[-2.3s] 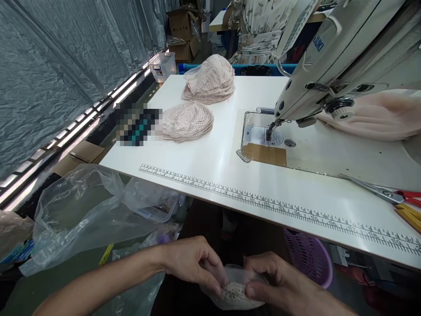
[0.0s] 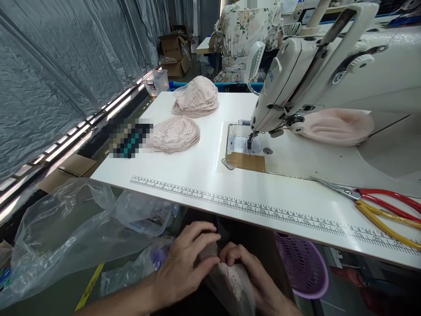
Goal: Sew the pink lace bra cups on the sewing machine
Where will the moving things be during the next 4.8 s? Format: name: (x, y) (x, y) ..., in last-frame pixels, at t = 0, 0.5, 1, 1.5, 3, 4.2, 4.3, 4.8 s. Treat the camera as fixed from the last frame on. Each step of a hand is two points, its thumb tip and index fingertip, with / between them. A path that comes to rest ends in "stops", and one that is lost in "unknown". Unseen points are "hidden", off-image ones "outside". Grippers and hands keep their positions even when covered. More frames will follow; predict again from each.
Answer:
pink lace cup pieces with sheer mesh: (230, 283) (223, 289) (216, 275) (218, 275) (226, 297) (226, 292) (227, 291) (225, 294)
left hand: (216, 259)/(223, 242) (223, 281)/(224, 272) (209, 265)/(208, 256) (211, 272)/(211, 254) outside/(230, 283) (225, 295)/(217, 293) (226, 294)/(213, 292) (226, 312)/(224, 293)
right hand: (230, 268)/(231, 270) (226, 257)/(222, 258) (229, 280)/(223, 254) (234, 281)/(224, 261) outside/(212, 273) (247, 302)/(236, 299) (243, 301)/(235, 298) (239, 297)/(234, 300)

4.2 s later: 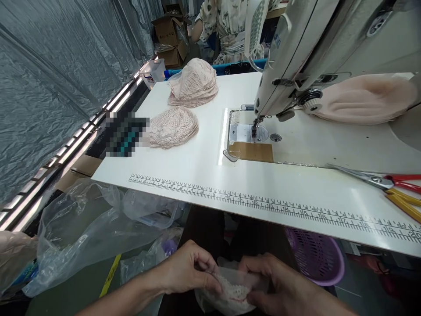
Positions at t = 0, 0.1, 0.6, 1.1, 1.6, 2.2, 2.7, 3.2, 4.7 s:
left hand: (230, 295)/(222, 290) (230, 293)/(219, 289) (231, 312)/(230, 291) (224, 303)/(222, 289) (225, 306)/(225, 287) (228, 315)/(231, 287) (226, 308)/(228, 294) (224, 304)/(225, 292) (227, 286)/(225, 280)
right hand: (254, 300)/(242, 297) (250, 299)/(242, 295) (246, 294)/(241, 296) outside/(244, 301) (252, 306)/(252, 298) (245, 298)/(243, 294) (244, 307)/(240, 308) (248, 313)/(245, 308) (234, 275)/(243, 289)

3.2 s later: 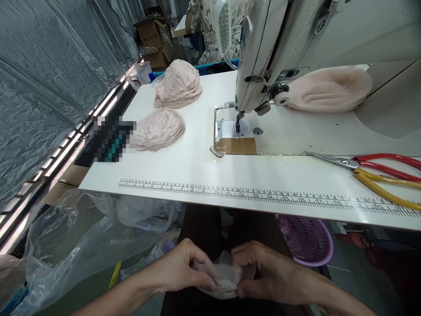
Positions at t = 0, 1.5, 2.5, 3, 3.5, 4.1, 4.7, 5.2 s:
pink lace cup pieces with sheer mesh: (226, 283) (222, 281) (221, 284) (221, 286) (223, 288) (224, 288) (226, 295) (225, 285)
left hand: (219, 294)/(220, 283) (221, 277)/(219, 272) (218, 289)/(212, 284) (218, 290)/(212, 286) (223, 312)/(219, 296) (218, 300)/(210, 290) (220, 306)/(214, 296) (224, 286)/(222, 287)
right hand: (242, 299)/(239, 296) (226, 265)/(236, 278) (232, 283)/(241, 291) (236, 308)/(235, 295) (241, 309)/(240, 301) (248, 298)/(239, 294) (239, 311)/(238, 304) (238, 299)/(236, 293)

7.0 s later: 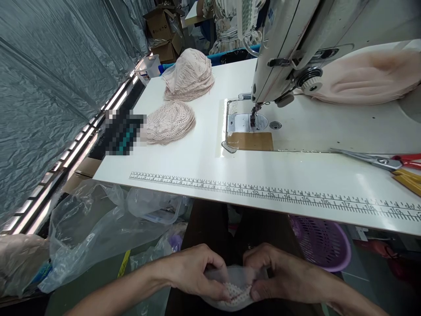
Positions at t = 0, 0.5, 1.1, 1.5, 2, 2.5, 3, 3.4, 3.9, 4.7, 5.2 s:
pink lace cup pieces with sheer mesh: (236, 290) (237, 286) (236, 284) (235, 285) (236, 283) (233, 283) (231, 283) (236, 281) (234, 278) (240, 288) (239, 282)
left hand: (229, 304)/(225, 294) (228, 299)/(222, 290) (227, 299)/(222, 287) (228, 301)/(220, 288) (224, 299)/(219, 285) (232, 301)/(227, 287) (229, 304)/(226, 285) (228, 295)/(222, 288) (238, 302)/(234, 290) (235, 299)/(235, 287) (236, 290)/(235, 282)
right hand: (250, 303)/(251, 300) (249, 301)/(252, 296) (249, 295)/(254, 292) (248, 293)/(254, 292) (249, 294)/(254, 294) (243, 301)/(254, 293) (238, 291)/(254, 292) (244, 286)/(255, 292) (244, 289)/(252, 292) (250, 294)/(258, 300) (251, 291)/(246, 275)

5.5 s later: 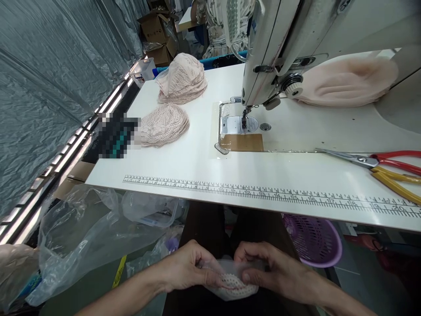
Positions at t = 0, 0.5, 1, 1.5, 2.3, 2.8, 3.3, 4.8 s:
pink lace cup pieces with sheer mesh: (232, 281) (232, 289) (231, 290) (226, 291) (224, 277) (215, 270) (221, 273) (233, 274)
left hand: (230, 289)/(229, 282) (229, 301)/(229, 290) (229, 304)/(229, 291) (231, 290)/(234, 284) (217, 253)/(216, 275) (210, 245)/(212, 263) (217, 249)/(218, 267) unknown
right hand: (239, 279)/(241, 276) (244, 293)/(236, 274) (243, 296)/(242, 282) (239, 289)/(243, 286) (253, 277)/(259, 294) unknown

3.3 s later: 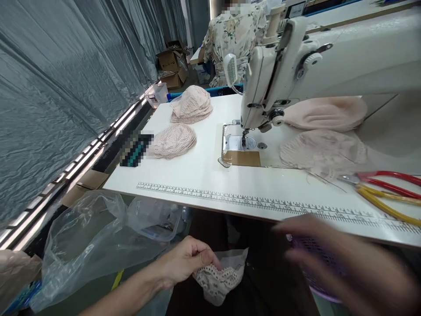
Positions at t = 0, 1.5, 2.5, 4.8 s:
pink lace cup pieces with sheer mesh: (222, 276) (232, 276) (232, 254) (239, 285)
right hand: (273, 262)/(262, 233) (240, 269)/(248, 287) (340, 272)/(315, 270) (295, 282)/(279, 250)

